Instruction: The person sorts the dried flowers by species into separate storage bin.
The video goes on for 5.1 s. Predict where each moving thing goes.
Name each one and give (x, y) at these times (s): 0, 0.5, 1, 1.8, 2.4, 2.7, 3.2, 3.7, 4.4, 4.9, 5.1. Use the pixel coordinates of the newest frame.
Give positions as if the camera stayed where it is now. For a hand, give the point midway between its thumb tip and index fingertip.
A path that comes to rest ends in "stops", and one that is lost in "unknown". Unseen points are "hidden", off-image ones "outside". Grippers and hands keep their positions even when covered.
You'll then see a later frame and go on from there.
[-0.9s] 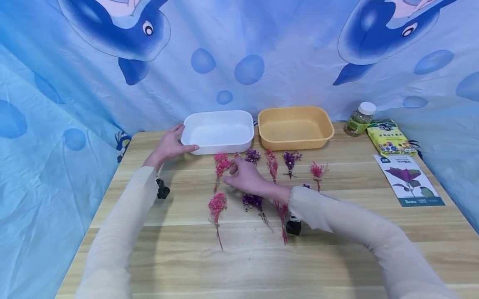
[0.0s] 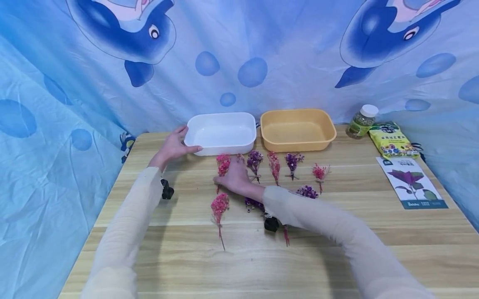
pink dried flower sprig: (223, 166) (223, 165) (224, 168) (226, 167) (232, 158) (231, 146) (224, 134) (219, 129) (218, 133) (211, 143) (211, 143)
right hand: (218, 169) (221, 171) (221, 172) (221, 170) (227, 162) (229, 153) (224, 138) (219, 132) (216, 130) (216, 130) (220, 128)

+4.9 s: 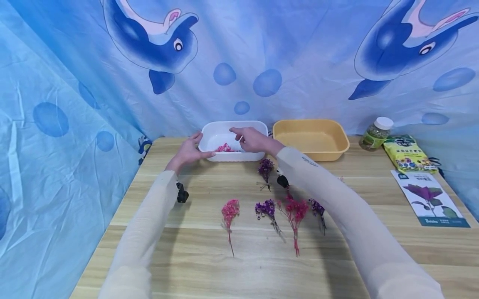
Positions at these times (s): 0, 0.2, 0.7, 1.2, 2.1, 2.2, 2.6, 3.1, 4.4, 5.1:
slender pink dried flower sprig: (287, 173) (287, 173) (287, 173) (287, 173) (286, 175) (286, 174) (285, 174) (286, 173) (281, 158) (263, 143)
right hand: (230, 136) (234, 135) (261, 145) (282, 168) (283, 178) (283, 178) (284, 179) (283, 176) (281, 162) (263, 144)

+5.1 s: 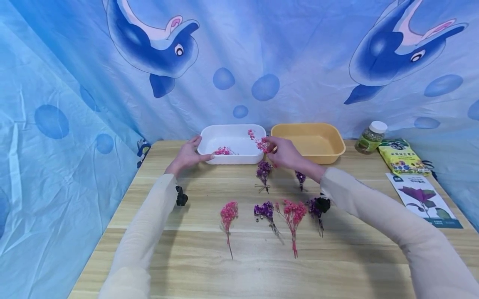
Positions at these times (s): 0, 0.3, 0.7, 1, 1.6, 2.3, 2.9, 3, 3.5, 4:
slender pink dried flower sprig: (262, 145) (254, 142) (247, 139) (241, 139) (236, 137) (234, 151) stops
right hand: (262, 147) (254, 142) (247, 140) (242, 139) (237, 136) (251, 136) (293, 146) (301, 151) (334, 173) (330, 186)

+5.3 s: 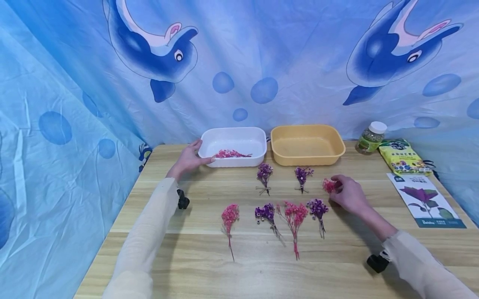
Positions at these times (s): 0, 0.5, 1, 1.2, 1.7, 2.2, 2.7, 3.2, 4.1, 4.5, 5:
small pink dried flower sprig: (329, 186) (326, 178) (313, 169) (303, 163) (280, 151) (260, 144) (247, 141) (242, 142) (246, 151) stops
right hand: (330, 188) (325, 180) (313, 170) (304, 163) (279, 151) (258, 143) (245, 139) (240, 139) (240, 160) (233, 209) (228, 221)

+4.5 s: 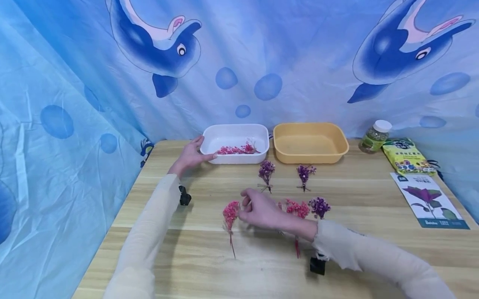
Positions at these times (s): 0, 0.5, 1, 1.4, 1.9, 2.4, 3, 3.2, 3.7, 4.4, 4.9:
long-stemmed pink dried flower sprig: (231, 213) (231, 213) (226, 214) (224, 215) (224, 215) (223, 210) (225, 191) (227, 183) (231, 164) (234, 136) (229, 134)
right hand: (235, 206) (229, 218) (223, 220) (224, 224) (225, 224) (225, 216) (228, 193) (230, 186) (234, 167) (237, 138) (232, 136)

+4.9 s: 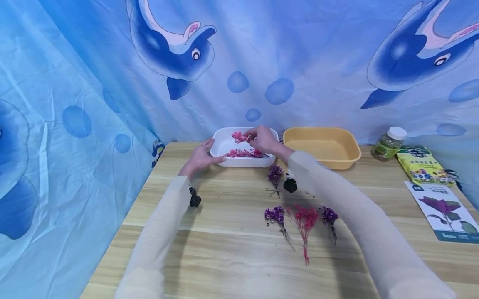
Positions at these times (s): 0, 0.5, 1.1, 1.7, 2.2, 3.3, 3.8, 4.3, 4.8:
long-stemmed pink dried flower sprig: (239, 137) (239, 148) stops
bushy pink dried flower sprig: (305, 220) (305, 220) (305, 220) (305, 220) (305, 220) (307, 220) (310, 217) (314, 207) (311, 196)
right hand: (243, 139) (237, 140) (257, 137) (290, 167) (311, 216) (304, 223) (305, 223) (308, 213) (306, 202)

